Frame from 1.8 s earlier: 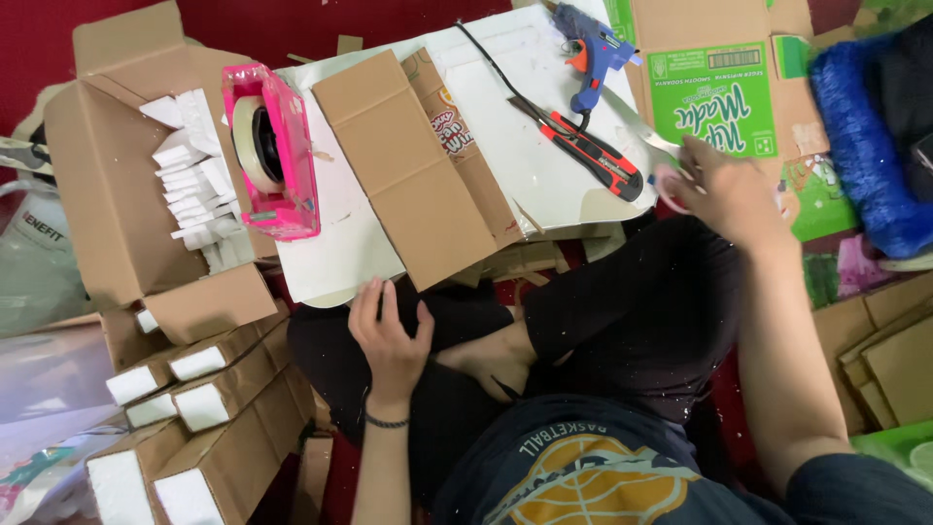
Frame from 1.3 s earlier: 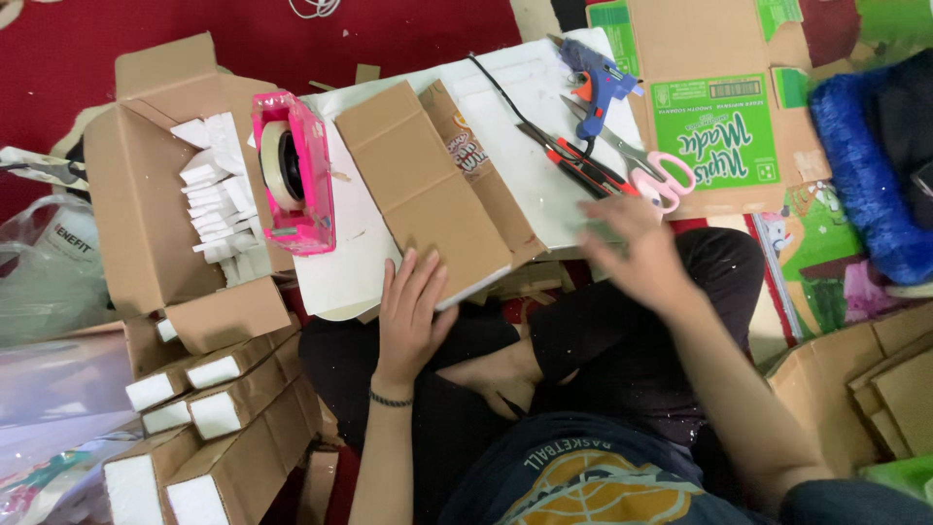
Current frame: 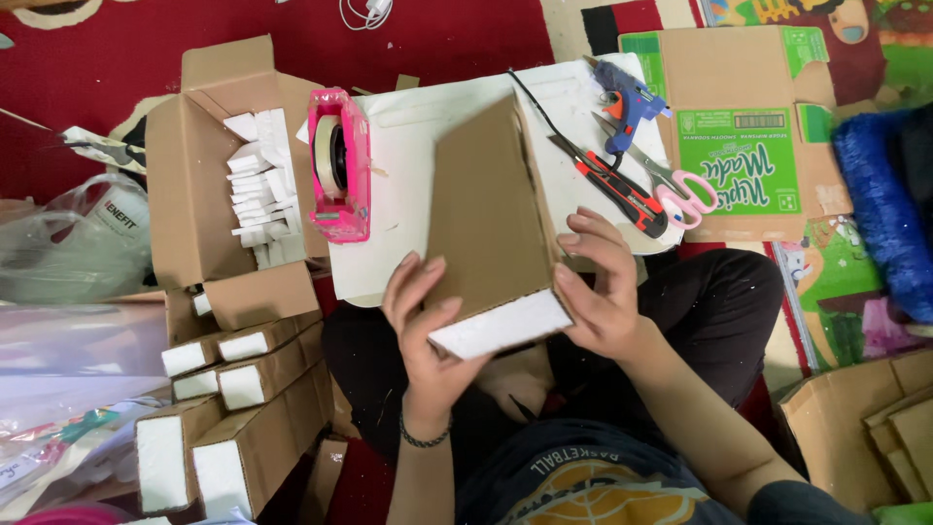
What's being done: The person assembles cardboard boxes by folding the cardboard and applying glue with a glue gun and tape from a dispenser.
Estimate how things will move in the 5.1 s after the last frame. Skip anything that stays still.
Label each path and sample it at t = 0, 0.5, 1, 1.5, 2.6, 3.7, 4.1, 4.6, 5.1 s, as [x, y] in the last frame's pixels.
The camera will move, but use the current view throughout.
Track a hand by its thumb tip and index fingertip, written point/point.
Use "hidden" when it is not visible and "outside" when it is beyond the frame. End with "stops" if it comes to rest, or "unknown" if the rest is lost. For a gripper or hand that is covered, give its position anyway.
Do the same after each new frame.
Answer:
folded cardboard box with foam end: [488, 226] [510, 214] [496, 207] [496, 212] [505, 217] [492, 244] [527, 245] [538, 207] [538, 221]
left hand: [508, 322]/[453, 299] [495, 292]/[444, 277] [487, 303]/[431, 273] [474, 299]/[444, 280] [469, 297]/[439, 272] [520, 294]/[455, 251] [563, 316]/[508, 197] [563, 259]/[498, 186] [493, 305]/[425, 247]
right hand: [546, 294]/[549, 269] [494, 307]/[481, 294] [477, 328]/[459, 271] [465, 310]/[446, 255] [489, 279]/[452, 228] [520, 319]/[474, 257] [555, 256]/[548, 195] [581, 208]/[587, 132] [494, 298]/[462, 255]

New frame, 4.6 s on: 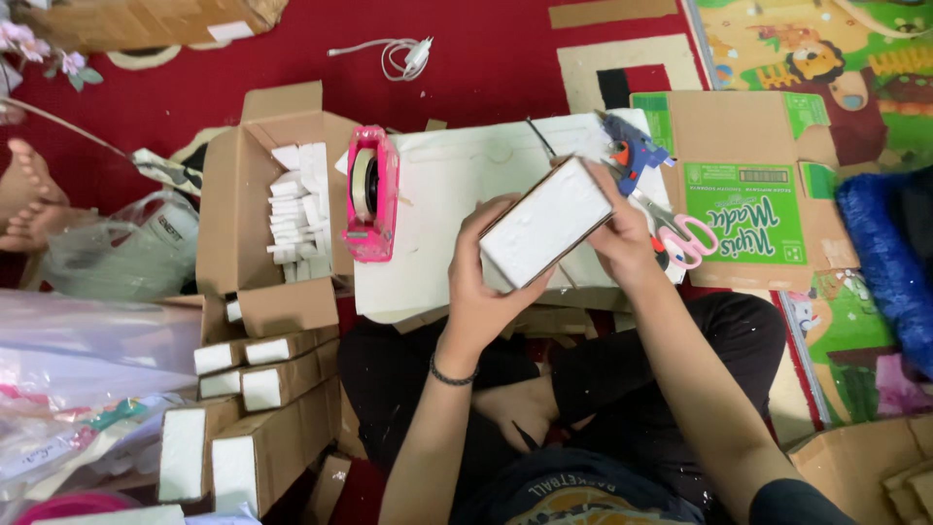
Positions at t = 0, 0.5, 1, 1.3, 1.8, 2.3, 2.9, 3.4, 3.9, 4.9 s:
folded cardboard box with foam end: [544, 226] [541, 236] [497, 263] [518, 234] [451, 191] [468, 187] [486, 178] [469, 190] [473, 291] [490, 294]
blue hot glue gun: [636, 147] [636, 147] [636, 147] [636, 147] [634, 141] [647, 133] [650, 118] [577, 155] [648, 105] [520, 204]
left hand: [561, 265]/[508, 198] [499, 306]/[443, 251] [464, 327]/[398, 278] [473, 322]/[432, 274] [486, 278]/[427, 277] [533, 260]/[451, 254] [558, 260]/[466, 233] [489, 284]/[430, 260] [395, 342]/[358, 286] [423, 283]/[462, 234]
right hand: [580, 226]/[587, 162] [500, 297]/[474, 257] [514, 279]/[515, 242] [526, 271]/[528, 267] [626, 153]/[649, 171] [643, 151]/[653, 166] [630, 141]/[635, 136] [559, 163]/[565, 171] [640, 119]/[630, 119] [556, 224]/[539, 187]

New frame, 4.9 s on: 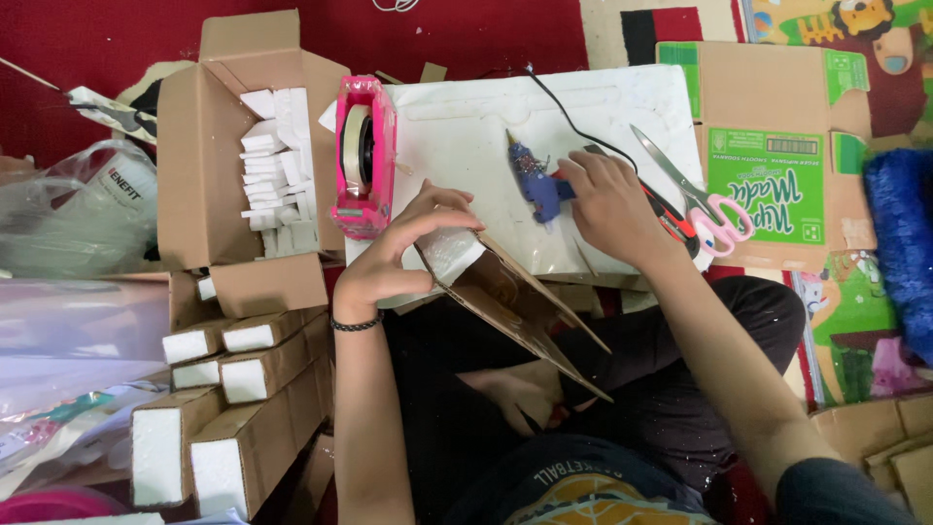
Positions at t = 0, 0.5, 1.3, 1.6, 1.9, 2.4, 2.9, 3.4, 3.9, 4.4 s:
folded cardboard box with foam end: [510, 303] [525, 295] [507, 305] [508, 307] [508, 305] [519, 301] [522, 299] [527, 294] [522, 293] [519, 296]
left hand: [431, 287]/[479, 230] [476, 228]/[458, 173] [477, 220]/[437, 190] [486, 219]/[446, 188] [485, 218]/[445, 187] [493, 208]/[448, 185] [482, 206]/[440, 187] [494, 199]/[446, 172] [488, 202]/[443, 176] [485, 193]/[444, 179]
right hand: [577, 206]/[560, 163] [534, 257]/[533, 217] [521, 290]/[516, 240] [524, 295]/[518, 242] [531, 287]/[523, 237] [547, 275]/[529, 224] [537, 253]/[518, 220] [525, 205]/[523, 189] [527, 187]/[503, 161] [503, 208]/[500, 158]

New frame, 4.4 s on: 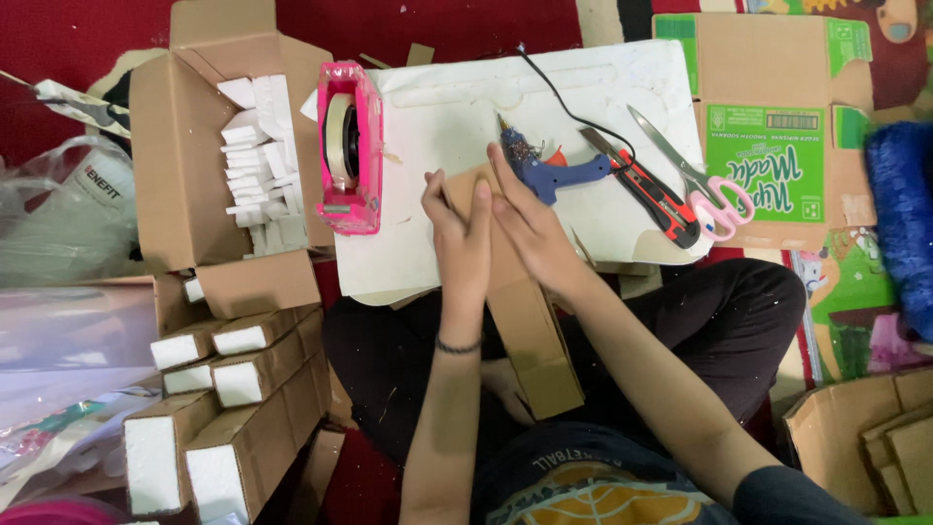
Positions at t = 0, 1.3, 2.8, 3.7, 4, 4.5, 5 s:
folded cardboard box with foam end: [518, 292] [538, 311] [443, 331] [436, 268] stops
blue hot glue gun: [539, 169] [539, 169] [530, 161] [582, 135] [553, 132] [549, 131] [562, 130]
left hand: [480, 186]/[435, 171] [578, 343]/[495, 295] [408, 342]/[407, 321] [426, 252]/[419, 252] [421, 245]/[421, 252] stops
right hand: [498, 201]/[494, 147] [570, 346]/[579, 329] [538, 170]/[546, 129] [592, 134]/[600, 160] [554, 129]/[582, 165] [555, 132]/[588, 167] [570, 136]/[588, 162]

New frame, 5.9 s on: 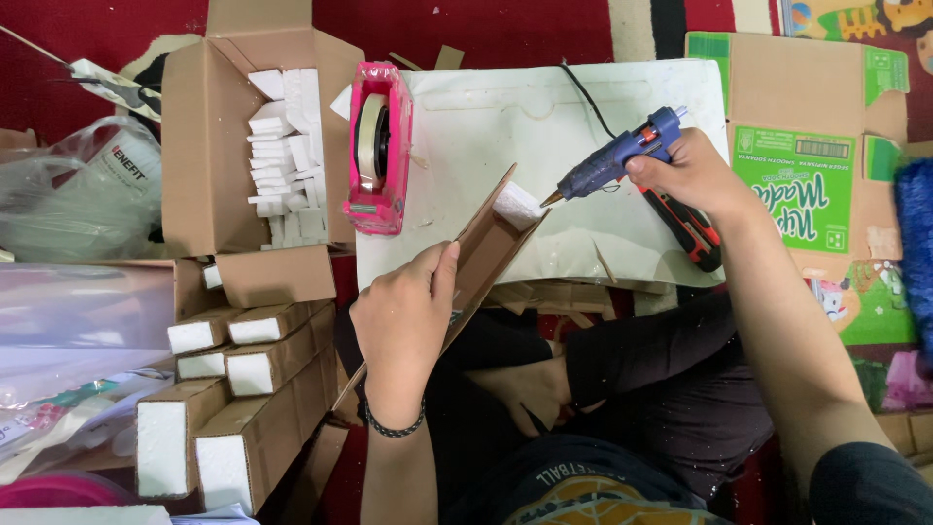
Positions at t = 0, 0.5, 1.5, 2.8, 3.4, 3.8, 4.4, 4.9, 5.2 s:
folded cardboard box with foam end: [468, 271] [462, 246] [498, 305] [509, 297] [509, 297] [508, 297] [514, 217] [511, 230] [513, 229]
blue hot glue gun: [624, 156] [650, 155] [649, 154] [627, 177] [629, 177] [629, 182] [680, 172] [602, 264] [605, 261]
left hand: [448, 249]/[447, 260] [443, 250]/[431, 236] [532, 297]/[469, 242] [558, 296]/[494, 240] [557, 298]/[495, 241] [561, 296]/[503, 235] [551, 210]/[557, 167] [564, 252]/[566, 195] [569, 248]/[569, 194]
right hand: [621, 162]/[629, 177] [649, 156]/[628, 175] [647, 147]/[643, 198] [628, 190]/[635, 211] [633, 194]/[640, 208] [628, 199]/[631, 187] [686, 184]/[663, 192] [597, 284]/[608, 260] [597, 278]/[611, 255]

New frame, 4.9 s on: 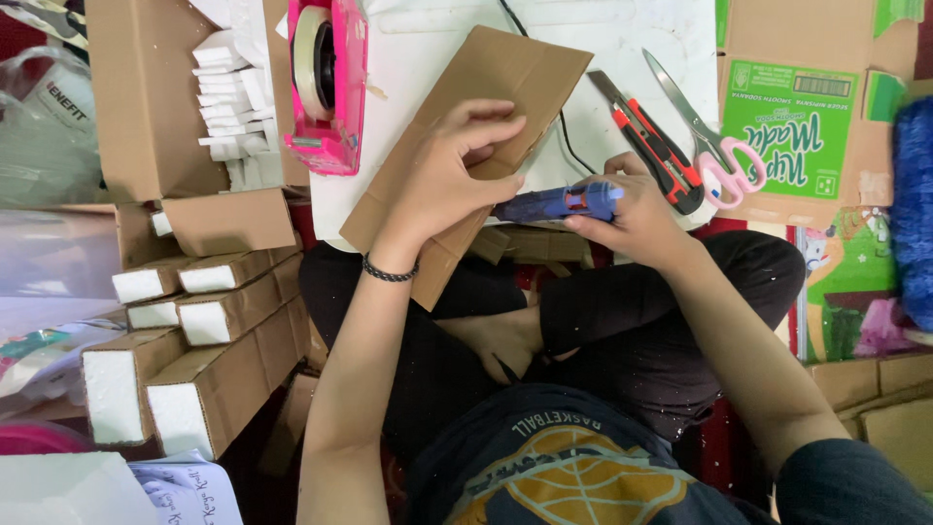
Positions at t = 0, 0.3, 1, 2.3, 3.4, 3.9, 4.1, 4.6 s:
folded cardboard box with foam end: [464, 163] [466, 162] [465, 166] [463, 167] [435, 168] [467, 208] [510, 241] [504, 271]
blue hot glue gun: [564, 203] [566, 198] [583, 172] [623, 112] [656, 61] stops
left hand: [521, 187]/[524, 123] [526, 183]/[527, 122] [523, 187]/[529, 123] [520, 186]/[525, 119] [399, 156]/[395, 111] [432, 212]/[417, 170] [463, 252]/[447, 198] [404, 240]/[452, 149]
right hand: [562, 226]/[575, 201] [561, 219]/[577, 195] [582, 194]/[603, 178] [618, 134]/[637, 121] [652, 99]/[659, 97] [564, 134]/[558, 105] [587, 106]/[540, 100] [556, 151]/[513, 137]

